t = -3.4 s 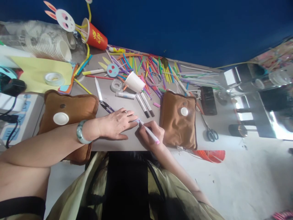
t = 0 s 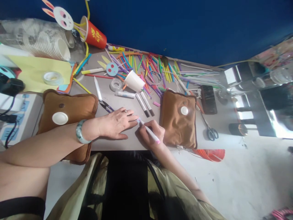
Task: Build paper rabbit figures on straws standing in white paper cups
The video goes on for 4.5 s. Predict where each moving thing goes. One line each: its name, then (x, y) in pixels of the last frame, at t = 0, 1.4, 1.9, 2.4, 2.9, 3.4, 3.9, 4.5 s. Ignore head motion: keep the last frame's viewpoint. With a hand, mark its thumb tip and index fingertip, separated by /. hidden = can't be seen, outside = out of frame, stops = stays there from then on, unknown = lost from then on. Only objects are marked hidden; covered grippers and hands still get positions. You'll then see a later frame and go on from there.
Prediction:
small blue paper ear cutout: (138, 120) (138, 121) (138, 121) (137, 119) (133, 117) (131, 115) (131, 117) (130, 118)
left hand: (128, 136)/(136, 126) (128, 137)/(135, 125) (128, 137)/(135, 125) (128, 137)/(134, 125) (129, 136)/(132, 123) (129, 135)/(130, 119) (129, 131)/(132, 113) (129, 120)/(129, 116)
right hand: (144, 126)/(145, 129) (144, 126)/(145, 129) (143, 126)/(145, 128) (146, 122)/(147, 122) (146, 121)/(147, 119) stops

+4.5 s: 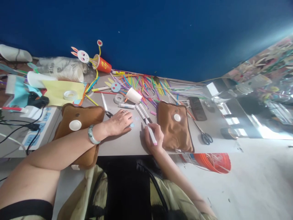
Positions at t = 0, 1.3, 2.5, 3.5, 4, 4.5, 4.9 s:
white marker with pink end: (152, 134) (142, 130) (144, 134) (144, 133) (144, 133) (153, 136) (150, 132)
small blue paper ear cutout: (132, 125) (136, 117) stops
left hand: (131, 128)/(130, 124) (131, 130)/(133, 124) (128, 131)/(129, 126) (126, 137)/(130, 127) stops
right hand: (147, 127)/(147, 126) (137, 129)/(135, 123) (139, 131)/(134, 127) (139, 130)/(135, 127) (139, 130)/(135, 126) (147, 130)/(145, 125) (145, 128)/(145, 129)

